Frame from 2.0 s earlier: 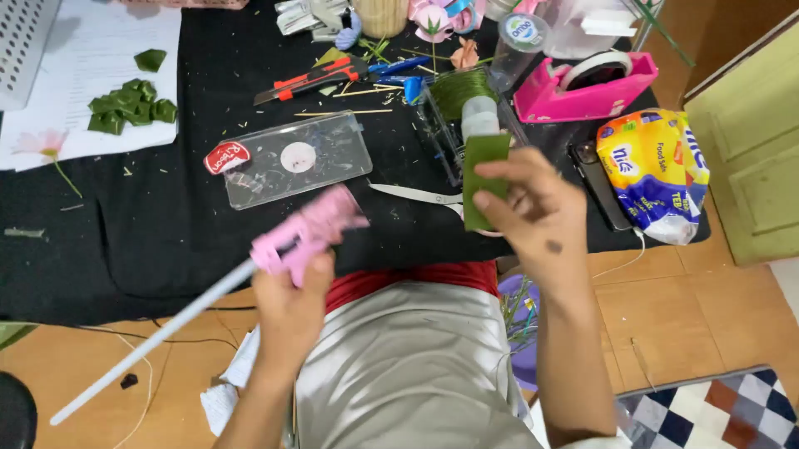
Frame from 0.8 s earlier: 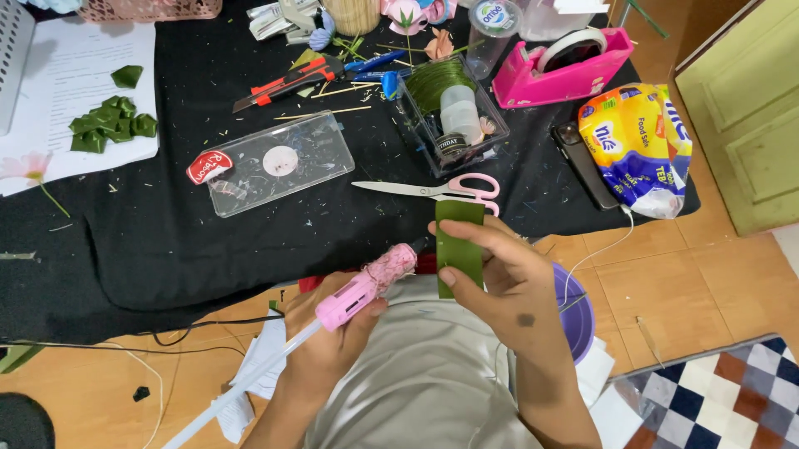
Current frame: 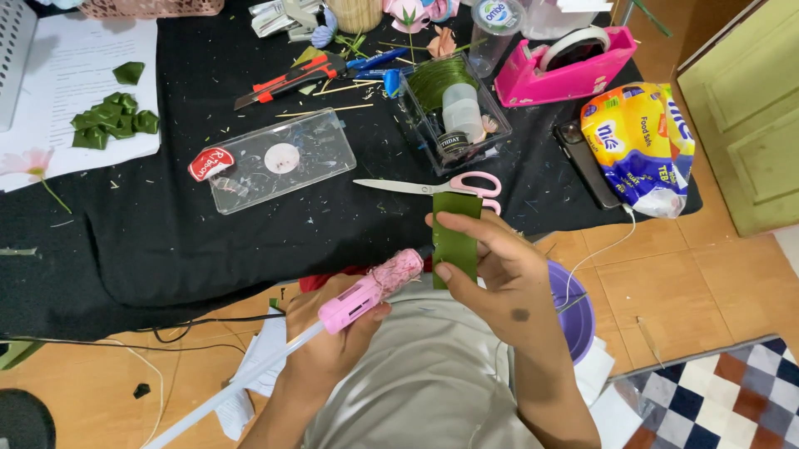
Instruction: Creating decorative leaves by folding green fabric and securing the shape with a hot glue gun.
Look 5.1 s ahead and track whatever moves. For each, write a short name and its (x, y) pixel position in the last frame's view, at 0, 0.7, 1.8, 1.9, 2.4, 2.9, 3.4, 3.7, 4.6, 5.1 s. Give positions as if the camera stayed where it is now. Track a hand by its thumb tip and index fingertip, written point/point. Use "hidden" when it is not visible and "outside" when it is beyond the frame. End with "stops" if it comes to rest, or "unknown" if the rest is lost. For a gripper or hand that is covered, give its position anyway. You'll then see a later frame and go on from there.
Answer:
pink hot glue gun: (371, 292) (302, 193) (278, 192) stops
green fabric strip: (456, 242) (460, 241) (441, 250) (441, 250) (439, 248) (439, 252) (437, 252) (433, 252) (440, 252) (443, 261)
left hand: (383, 309)/(368, 284) (288, 214)/(278, 177) (411, 283)/(402, 281) (413, 283)/(398, 284) (415, 281)/(409, 282) (415, 283)/(409, 289) (416, 287)/(408, 280) (412, 283)/(404, 279) (417, 285)/(413, 285) (415, 290)/(410, 298)
right hand: (437, 269)/(441, 219) (453, 263)/(453, 214) (430, 291)/(442, 234) (430, 282)/(441, 235) (426, 281)/(432, 241) (428, 281)/(431, 245) (430, 284)/(431, 240) (422, 289)/(426, 239) (426, 281)/(431, 246) (428, 290)/(435, 257)

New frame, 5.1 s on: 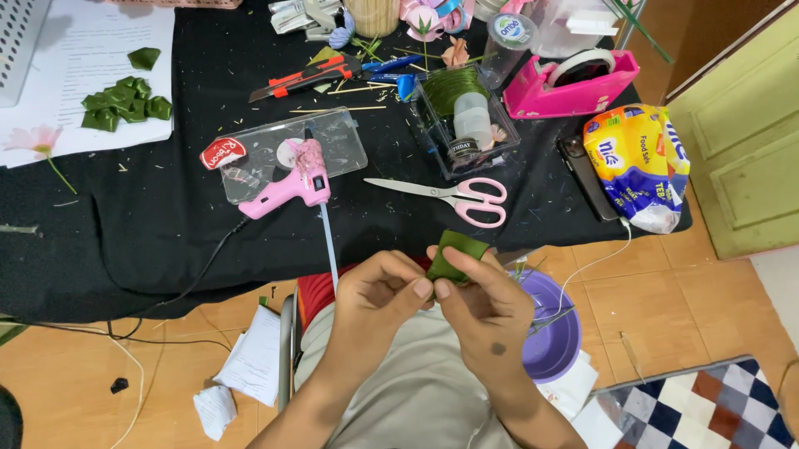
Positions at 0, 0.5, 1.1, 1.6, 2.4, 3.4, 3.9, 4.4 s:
left hand: (429, 283)/(423, 291) (422, 300)/(433, 300) (431, 294)/(425, 290) (429, 291)/(423, 287) (424, 291)/(399, 296) (416, 284)/(386, 256) (417, 283)/(380, 261) (401, 277)/(418, 264)
right hand: (438, 285)/(447, 253) (442, 281)/(447, 247) (436, 289)/(440, 253) (437, 287)/(441, 253) (437, 292)/(439, 259) (427, 293)/(434, 257) (427, 293)/(434, 257) (444, 283)/(459, 227)

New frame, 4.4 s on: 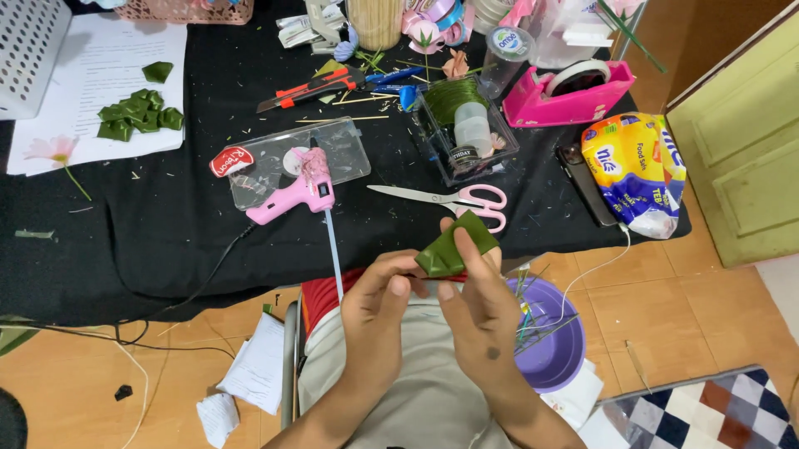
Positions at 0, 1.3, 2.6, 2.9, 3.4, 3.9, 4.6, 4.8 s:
green fabric strip: (452, 247) (421, 269) (417, 277) (420, 278) (430, 286) (431, 308) (431, 309) (446, 288)
left hand: (402, 280)/(419, 268) (407, 276)/(399, 223) (424, 287)/(402, 234) (425, 290)/(409, 236) (431, 296)/(422, 235) (422, 316)/(437, 236) (419, 323)/(476, 222) (434, 303)/(406, 186)
right hand: (444, 286)/(458, 232) (445, 287)/(459, 281) (429, 307)/(432, 299) (429, 305)/(443, 298) (436, 307)/(451, 300) (435, 326)/(441, 304) (440, 323)/(446, 322) (457, 304)/(460, 297)

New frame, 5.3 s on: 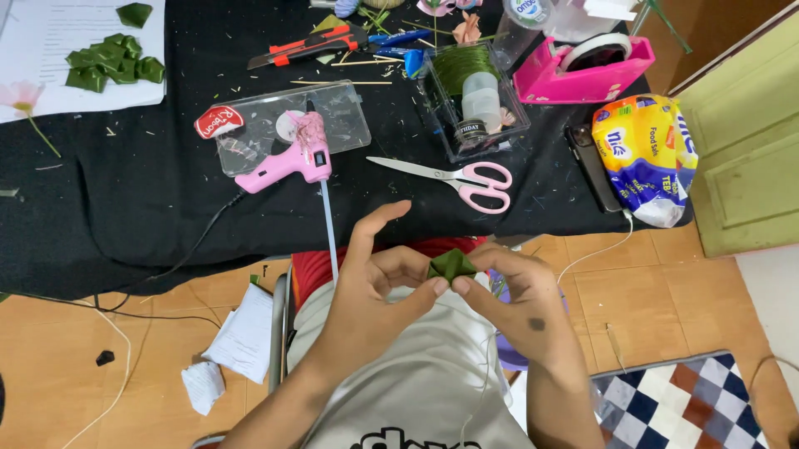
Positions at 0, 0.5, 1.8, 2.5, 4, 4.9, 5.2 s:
green fabric strip: (452, 266) (448, 266) (435, 274) (437, 298) (474, 238) (475, 271) (424, 277)
left hand: (443, 284)/(409, 204) (439, 287)/(386, 273) (436, 276)/(441, 278) (440, 297)/(447, 305) (391, 255)/(399, 252) (416, 275)/(422, 269) (411, 291)/(418, 269)
right hand: (453, 281)/(455, 279) (449, 279)/(449, 283) (479, 272)/(468, 265) (472, 279)/(470, 293) (497, 252)/(493, 248) (495, 280)/(501, 302) (435, 289)/(449, 287)

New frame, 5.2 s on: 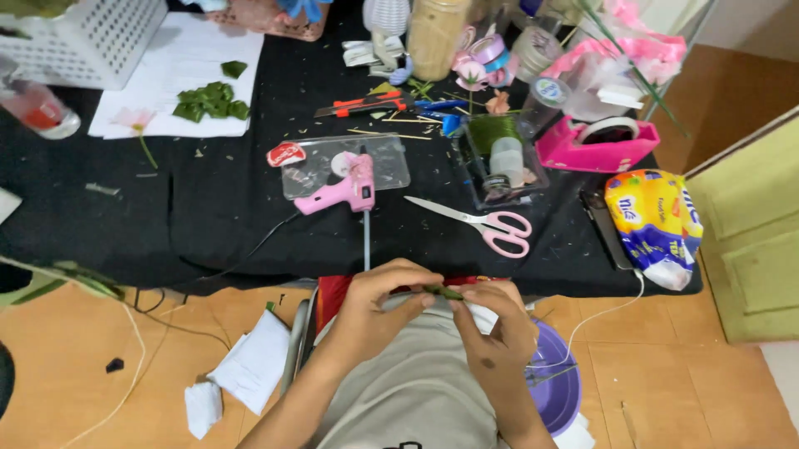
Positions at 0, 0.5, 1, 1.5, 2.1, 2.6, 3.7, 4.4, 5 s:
pink hot glue gun: (350, 188) (350, 188) (350, 188) (350, 188) (350, 188) (348, 174) (411, 259) stops
green fabric strip: (443, 292) (433, 318) (347, 211) (203, 99) stops
green fabric strip: hidden hidden hidden hidden hidden (492, 106) (501, 242) (494, 242) (499, 237)
left hand: (433, 298)/(441, 278) (403, 312)/(409, 299) (319, 225)/(318, 213) (154, 94)/(150, 88) (308, 146)/(308, 136) (330, 200)/(344, 156) (412, 275)/(399, 242) (411, 274)/(402, 241) (413, 275)/(396, 247)
right hand: (454, 299)/(468, 295) (442, 314)/(457, 293) (463, 296)/(485, 301) (457, 292)/(471, 297) (491, 131)/(490, 121) (503, 103)/(503, 98) (481, 261)/(494, 222) stops

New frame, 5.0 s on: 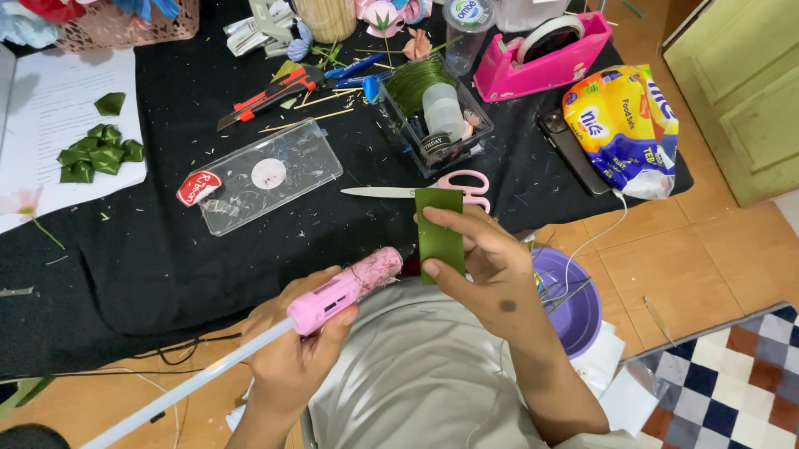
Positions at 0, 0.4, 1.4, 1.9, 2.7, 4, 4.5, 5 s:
pink hot glue gun: (346, 292) (351, 290) (272, 197) (267, 191) stops
green fabric strip: (441, 237) (435, 239) (450, 232) (438, 243) (448, 251) (445, 254) (435, 256) (431, 259)
left hand: (351, 311)/(329, 281) (354, 309)/(334, 274) (270, 212)/(260, 182) (348, 250)/(346, 225) (423, 283)/(417, 255) (414, 300)/(431, 303) (413, 303)/(419, 296) (414, 295)/(406, 290)
right hand: (424, 266)/(428, 216) (419, 269)/(421, 220) (458, 253)/(459, 213) (437, 262)/(444, 217) (439, 281)/(452, 247) (443, 281)/(445, 245) (433, 288)/(435, 251) (425, 290)/(426, 254)

